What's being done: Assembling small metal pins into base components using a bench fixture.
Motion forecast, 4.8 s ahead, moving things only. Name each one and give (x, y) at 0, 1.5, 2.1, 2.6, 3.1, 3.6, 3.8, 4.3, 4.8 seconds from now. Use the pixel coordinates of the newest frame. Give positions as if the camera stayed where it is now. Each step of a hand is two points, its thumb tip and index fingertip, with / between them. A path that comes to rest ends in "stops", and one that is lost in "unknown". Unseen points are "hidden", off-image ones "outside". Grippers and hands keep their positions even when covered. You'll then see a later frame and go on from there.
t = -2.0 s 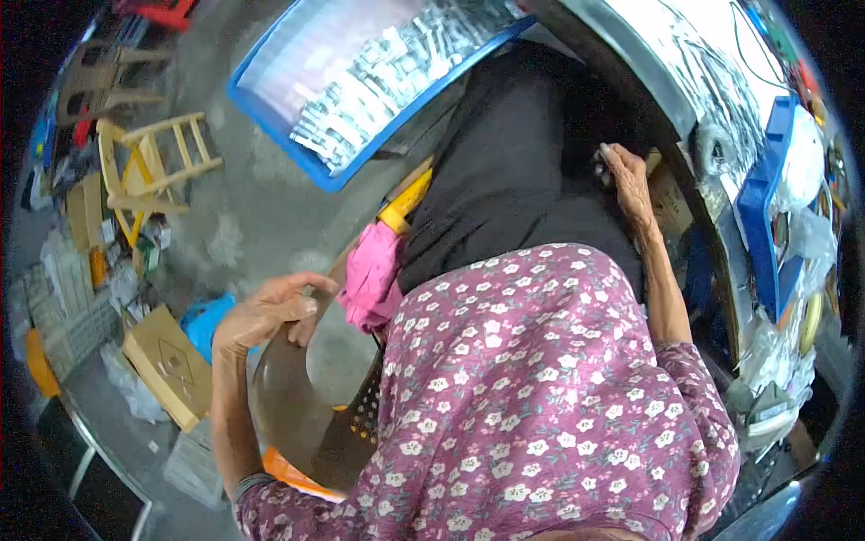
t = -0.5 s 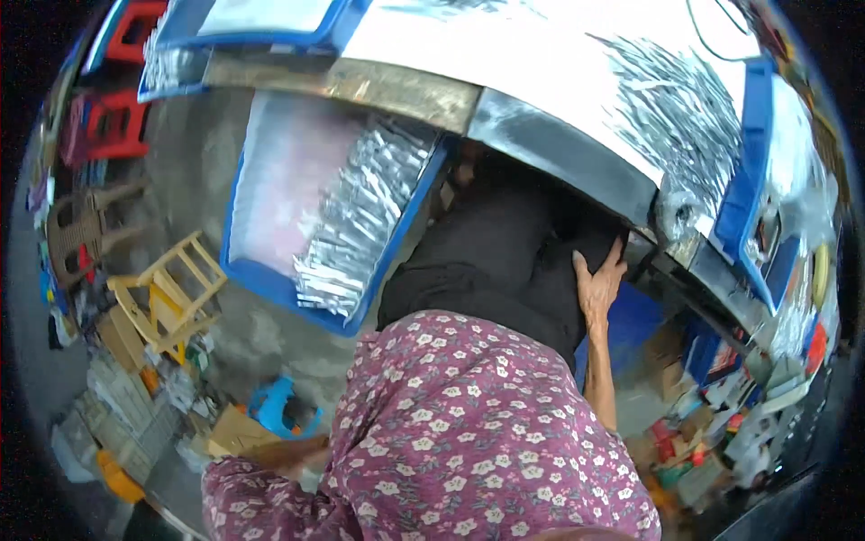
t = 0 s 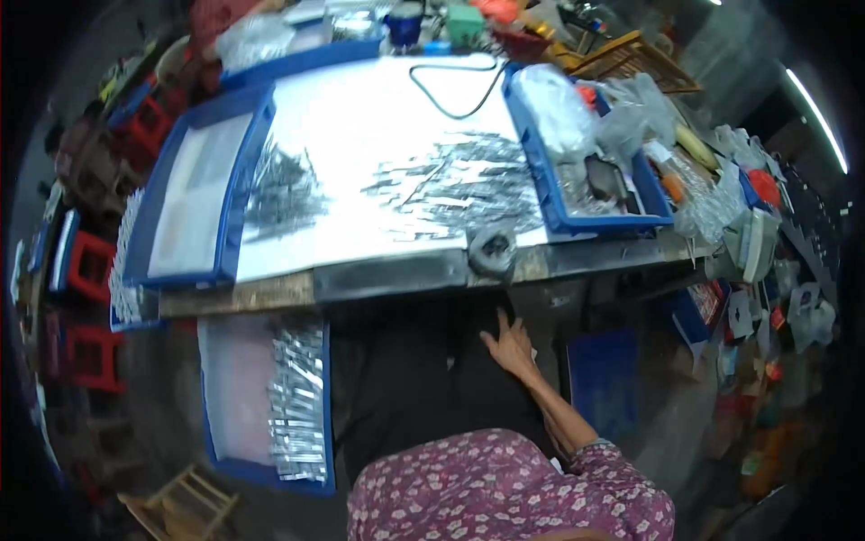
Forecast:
left hand: (357, 402)/(355, 389) (360, 305)/(364, 293) (356, 314)/(361, 302) (355, 320)/(360, 309) (347, 371)/(350, 361) (361, 486)/(359, 477) (369, 489)/(363, 484) (340, 400)/(342, 390) (280, 360)/(277, 349)
right hand: (484, 335)/(503, 307) (469, 310)/(482, 297) (472, 306)/(480, 300) (472, 309)/(487, 295) (475, 308)/(486, 294) (481, 286)/(486, 280) (486, 290)/(494, 279) (492, 290)/(499, 268) (496, 287)/(503, 268)

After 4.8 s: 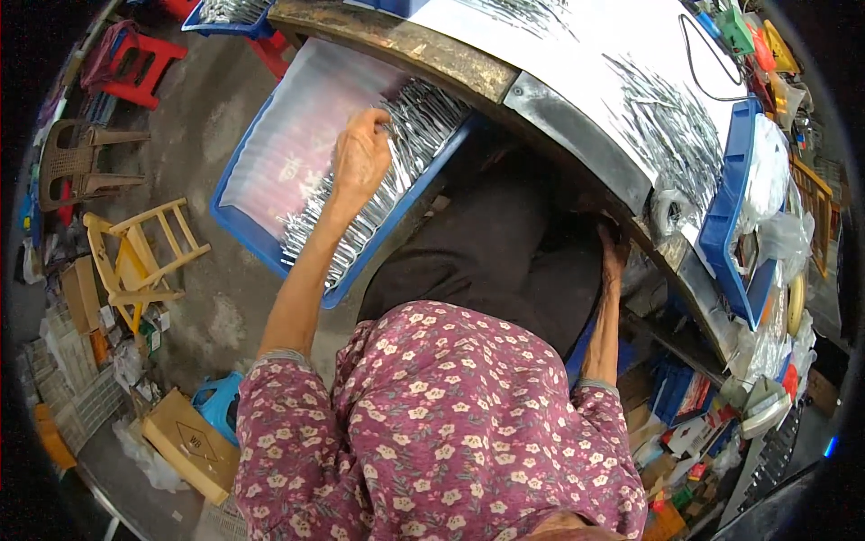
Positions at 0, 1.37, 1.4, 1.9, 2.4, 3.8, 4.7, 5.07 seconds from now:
small pile of metal rods: (524, 12) (524, 12) (524, 12) (524, 12) (525, 1) (493, 18) (494, 11) (497, 12)
left hand: (380, 133)/(384, 119) (474, 169)/(492, 148) (510, 197)/(532, 181) (683, 250)/(705, 247) outside outside outside outside
right hand: (602, 228)/(616, 218) (601, 237)/(603, 239) (599, 243)/(601, 247) (591, 261)/(603, 254) (587, 263)/(598, 255) stops

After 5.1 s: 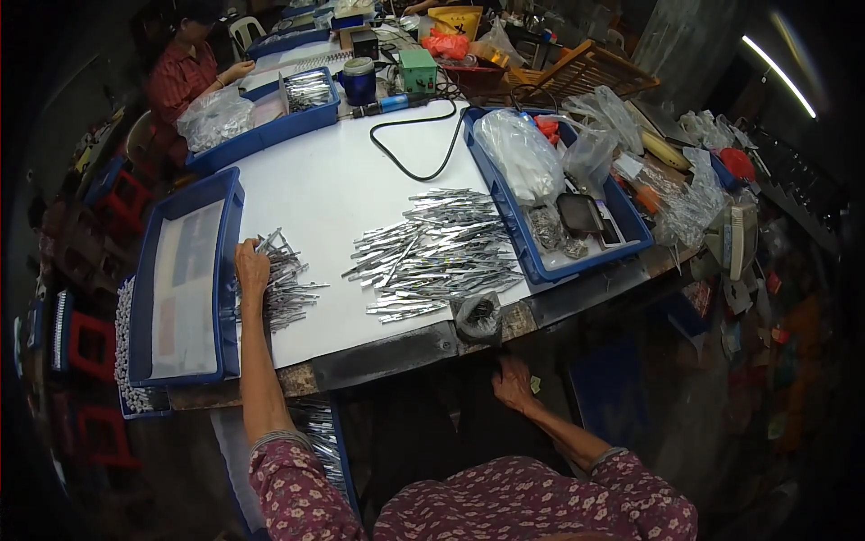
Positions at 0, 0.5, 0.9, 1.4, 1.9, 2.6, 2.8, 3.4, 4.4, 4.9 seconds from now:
small pile of metal rods: (284, 284) (285, 283) (285, 284) (287, 285) (284, 299) (290, 329) (292, 324) (294, 321) (301, 329) (301, 329)
left hand: (255, 256)/(255, 242) (257, 261)/(257, 248) (264, 263)/(262, 252) (272, 265)/(268, 254) (281, 268)/(277, 259) (298, 293)/(292, 285) (294, 278)/(291, 274) (296, 266)/(309, 254) (321, 278)/(321, 271) (326, 260)/(324, 255)
right hand: (498, 374)/(501, 359) (497, 373)/(501, 357) (497, 373)/(500, 356) (497, 373)/(501, 355) (500, 368)/(503, 353) (500, 369)/(504, 354) (501, 367)/(504, 353) (500, 368)/(503, 353) (508, 373)/(511, 359) (526, 339)/(525, 331)

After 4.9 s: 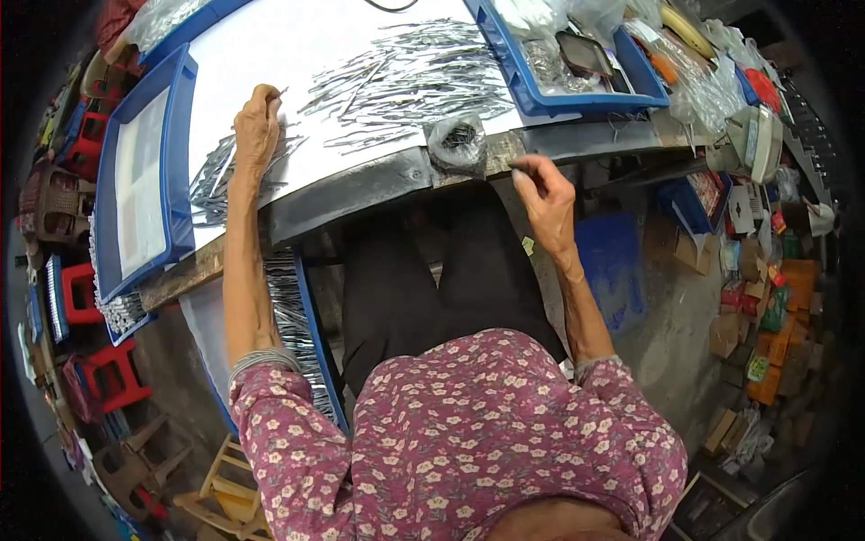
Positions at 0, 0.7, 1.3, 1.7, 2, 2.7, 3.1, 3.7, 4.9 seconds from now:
thin silver metal rod: (280, 93) hidden hidden (436, 110) (428, 124) (435, 117) (442, 134) (452, 150) (469, 185)
left hand: (282, 101)/(280, 96) (450, 128)/(443, 111) (445, 121)/(444, 111) (434, 122)/(434, 109) (427, 136)/(426, 124) (443, 125)/(448, 119) (444, 142)/(444, 136) (454, 167)/(452, 159) (467, 201)/(468, 194)
right hand: (518, 176)/(516, 167) (468, 135)/(470, 120) (466, 126)/(467, 115) (474, 133)/(478, 121) (471, 130)/(479, 123) (461, 135)/(462, 137) (465, 139)/(457, 135) (472, 119)/(463, 123) (484, 160)/(479, 163)

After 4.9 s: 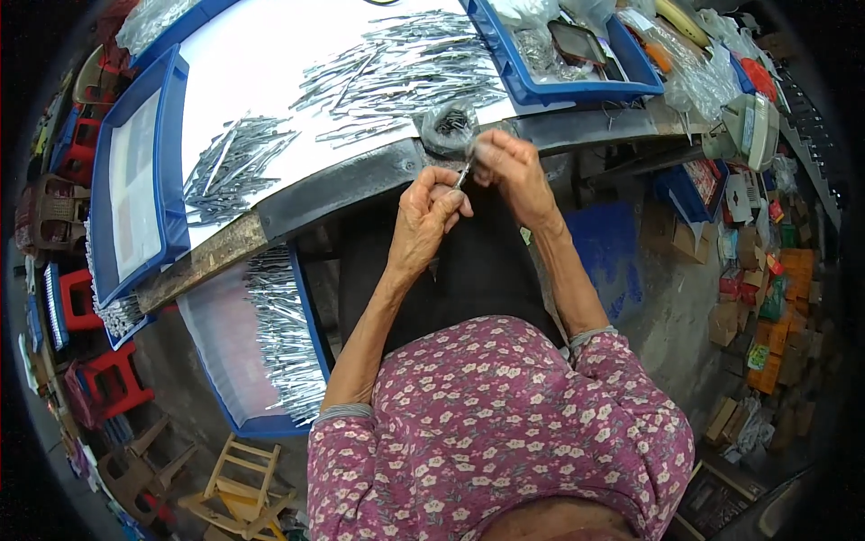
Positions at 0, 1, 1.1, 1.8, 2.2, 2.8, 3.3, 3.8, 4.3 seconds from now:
thin silver metal rod: (462, 176) (366, 96) (361, 85) hidden hidden hidden hidden hidden hidden
thin silver metal rod: hidden hidden hidden hidden hidden (392, 132) (437, 165) (436, 167) (437, 181)
left hand: (461, 191)/(461, 185) (364, 106)/(363, 94) (360, 98)/(359, 85) (290, 89)/(297, 78) (241, 120)/(241, 115) (382, 135)/(393, 131) (426, 174)/(435, 169) (424, 179)/(433, 174) (428, 189)/(434, 185)
right hand: (477, 150)/(472, 153) (469, 109)/(471, 106) (470, 110)/(471, 108) (468, 132)/(462, 118) (469, 128)/(459, 120) (456, 122)/(447, 120) (459, 136)/(446, 134) (455, 137)/(443, 136) (448, 159)/(440, 160)

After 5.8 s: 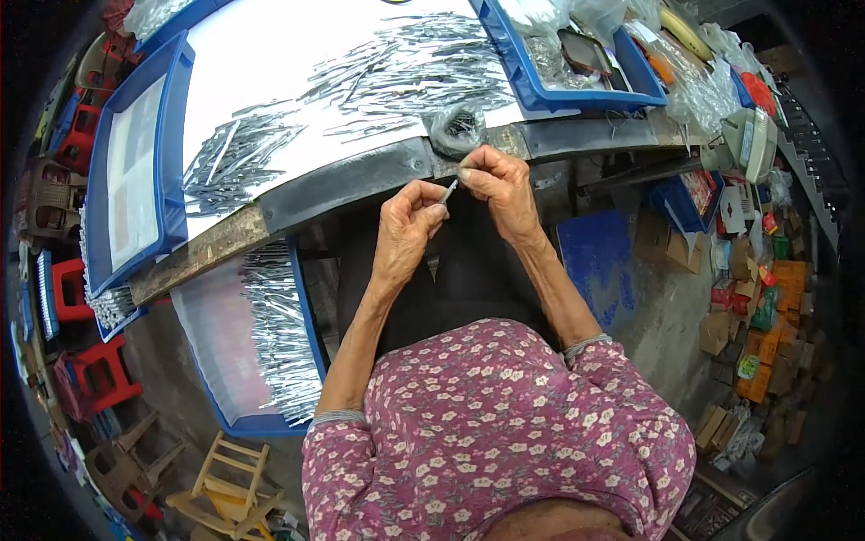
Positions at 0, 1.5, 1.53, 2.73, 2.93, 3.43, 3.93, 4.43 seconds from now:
thin silver metal rod: (449, 191) (448, 195) (448, 195) (449, 202) (446, 205) (443, 207) (446, 209) (448, 225)
left hand: (444, 208)/(447, 203) (438, 210)/(438, 198) (438, 211)/(439, 198) (433, 220)/(434, 211) (433, 220)/(434, 211) (429, 221)/(431, 213) (432, 225)/(433, 219) (438, 240)/(439, 229)
right hand: (464, 173)/(463, 177) (468, 178)/(465, 178) (469, 179)/(466, 179) (471, 187)/(467, 188) (468, 189)/(465, 190) (461, 195)/(456, 198) (464, 197)/(460, 199) (466, 210)/(463, 216)

